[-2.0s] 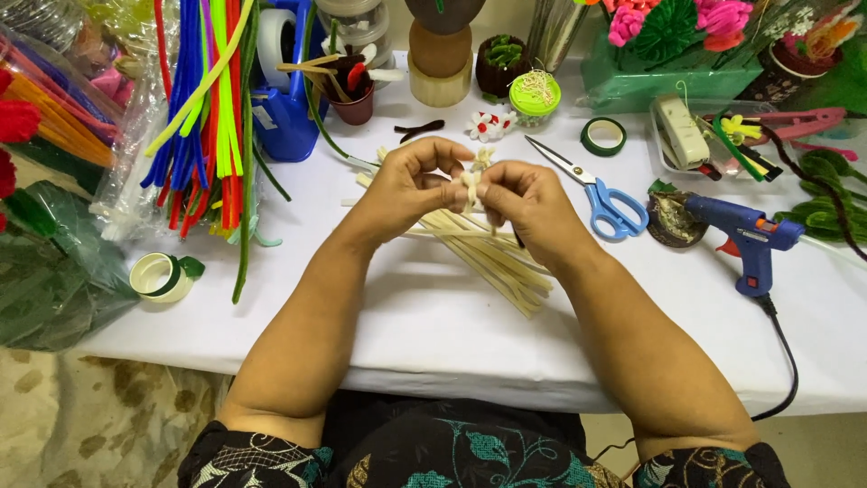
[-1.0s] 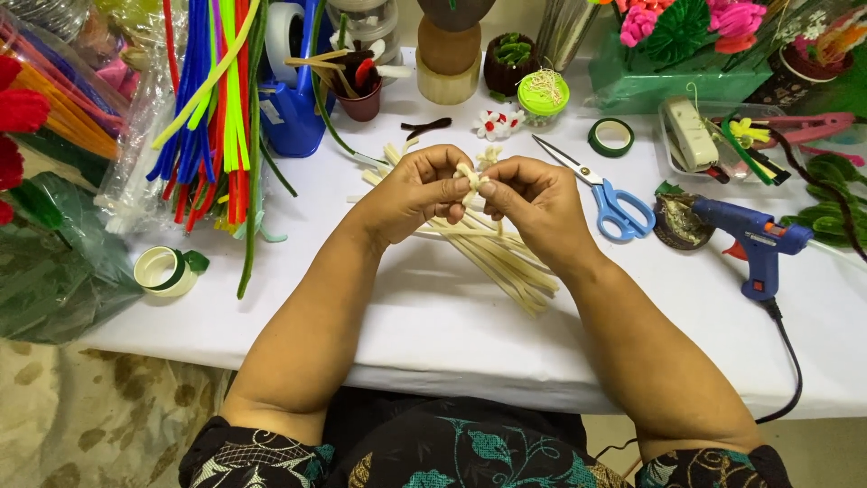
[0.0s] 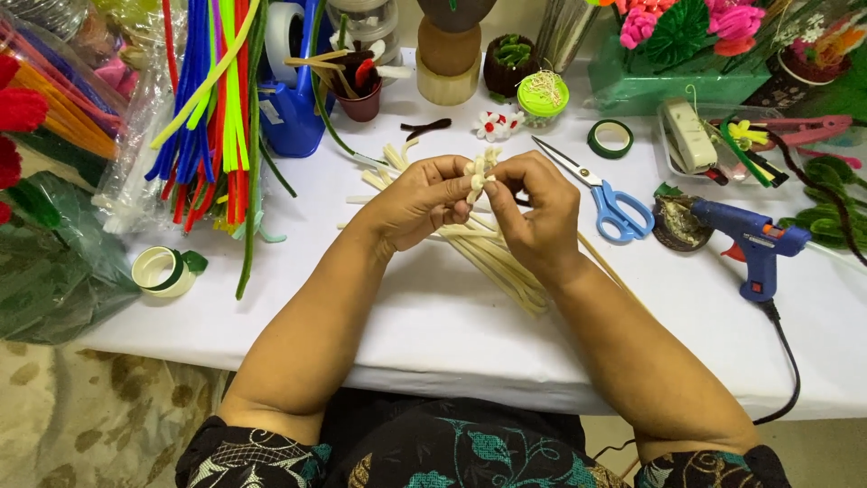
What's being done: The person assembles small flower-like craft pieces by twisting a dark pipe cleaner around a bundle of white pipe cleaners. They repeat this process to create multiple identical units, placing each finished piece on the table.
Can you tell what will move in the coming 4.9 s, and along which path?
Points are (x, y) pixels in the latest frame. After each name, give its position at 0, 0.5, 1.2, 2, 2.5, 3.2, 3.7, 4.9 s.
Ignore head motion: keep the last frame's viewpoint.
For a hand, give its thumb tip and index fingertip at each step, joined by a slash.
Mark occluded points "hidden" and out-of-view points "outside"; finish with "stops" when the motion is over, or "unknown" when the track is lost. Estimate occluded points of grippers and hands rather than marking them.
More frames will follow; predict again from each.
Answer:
cream flower with dark brown center and stem: (478, 179) (465, 211) (464, 193) (459, 198) (459, 206) (491, 162) (477, 157) (482, 160)
left hand: (475, 179)/(479, 180) (468, 216)/(466, 206) (465, 184)/(466, 184) (462, 181)/(461, 181) (463, 191)/(468, 175) (501, 179)/(495, 170) (478, 171)/(483, 168) (475, 180)/(484, 191)
right hand: (487, 177)/(489, 178) (474, 208)/(471, 219) (473, 193)/(475, 191) (468, 197)/(471, 195) (466, 207)/(463, 212) (496, 167)/(499, 168) (488, 177)/(486, 170) (491, 169)/(489, 172)

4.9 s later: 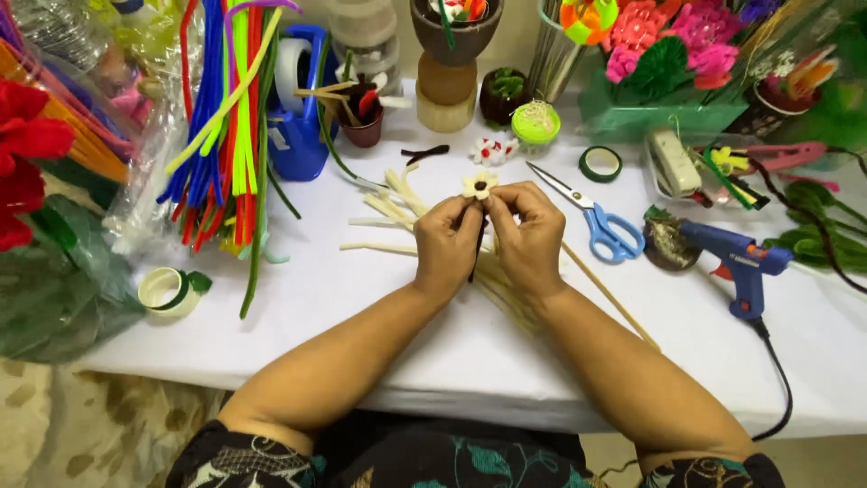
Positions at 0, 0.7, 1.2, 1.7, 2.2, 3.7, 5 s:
left hand: (473, 205)/(482, 215) (473, 205)/(482, 209) (481, 197)/(486, 194) (481, 192)/(483, 197) (482, 197)/(480, 203) (482, 197)/(482, 204) (490, 195)/(483, 190)

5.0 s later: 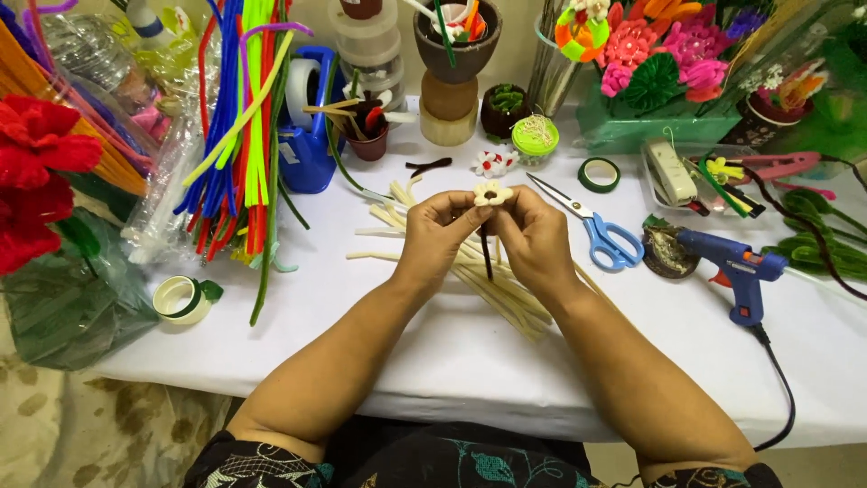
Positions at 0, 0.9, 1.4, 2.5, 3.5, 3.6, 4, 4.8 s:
cream flower with dark brown center and stem: (490, 195) (486, 209) (480, 207) (494, 212) (441, 164) (441, 162) (450, 164) (458, 171)
cream flower with tan center and stem: hidden hidden hidden hidden (487, 197) (489, 202) (493, 168) (493, 165)
left hand: (492, 206)/(485, 201) (485, 212)/(488, 205) (477, 206)/(480, 202) (492, 216)/(489, 216) (446, 168)/(446, 164) (449, 175)/(447, 171) (455, 181)/(450, 175) (470, 184)/(471, 187)
right hand: (491, 206)/(488, 208) (485, 212)/(486, 212) (507, 197)/(503, 192) (512, 203)/(505, 224) (494, 222)/(504, 224) (503, 227)/(505, 232) (496, 198)/(494, 191) (493, 201)/(489, 197)

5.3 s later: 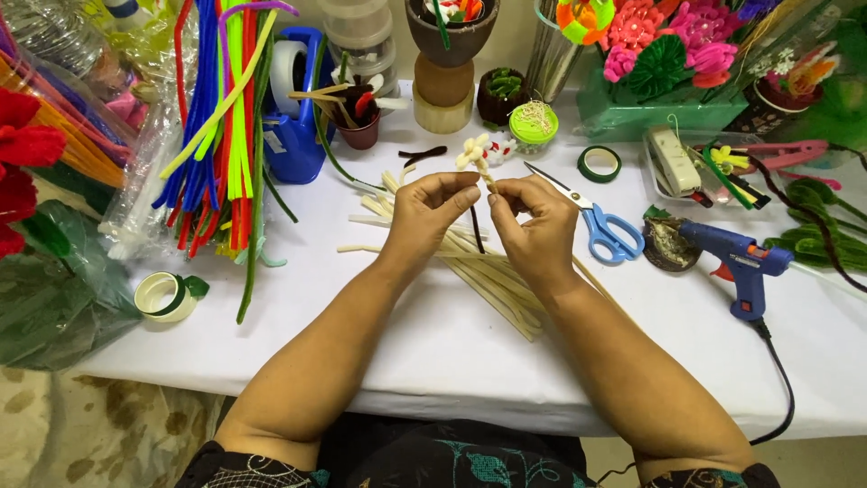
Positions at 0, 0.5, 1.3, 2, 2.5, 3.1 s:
cream flower with tan center and stem: (475, 153) (469, 166) (420, 136) (493, 156) (563, 127) (572, 140)
left hand: (485, 190)/(479, 172) (476, 181)/(477, 181) (431, 152)/(438, 160) (489, 192)/(488, 178) (496, 214)/(493, 208) (479, 212)/(477, 214)
right hand: (494, 195)/(491, 189) (481, 206)/(474, 202) (465, 215)/(463, 199) (481, 196)/(478, 194) (532, 165)/(533, 162) (538, 155)/(536, 150)

